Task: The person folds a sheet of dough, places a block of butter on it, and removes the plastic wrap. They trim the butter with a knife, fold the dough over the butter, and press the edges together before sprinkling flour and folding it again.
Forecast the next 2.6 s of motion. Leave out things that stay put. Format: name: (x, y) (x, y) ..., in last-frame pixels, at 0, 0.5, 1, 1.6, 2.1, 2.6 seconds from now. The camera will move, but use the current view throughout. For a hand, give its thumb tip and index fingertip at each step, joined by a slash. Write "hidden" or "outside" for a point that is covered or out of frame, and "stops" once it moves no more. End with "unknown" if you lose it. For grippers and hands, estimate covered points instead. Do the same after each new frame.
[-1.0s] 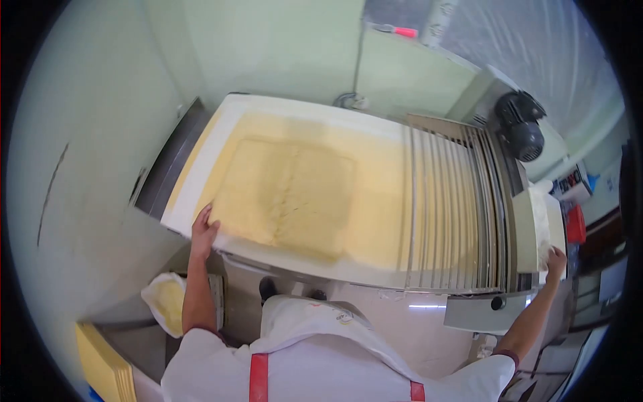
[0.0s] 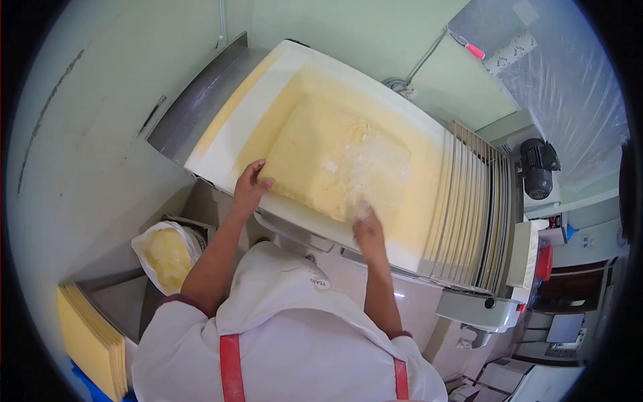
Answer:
folded pale yellow dough slab: (339, 164) (339, 164) (339, 164) (335, 174) (342, 164) (388, 170)
left hand: (266, 179)/(260, 162) (301, 128)/(301, 109) (323, 164)/(323, 138) (312, 100)/(298, 106) (329, 104)/(322, 102) (432, 118)/(433, 115)
right hand: (424, 221)/(420, 216) (337, 217)/(346, 202) (475, 285)/(472, 283) (407, 152)/(405, 156) (421, 154)/(411, 146) (423, 200)/(410, 186)

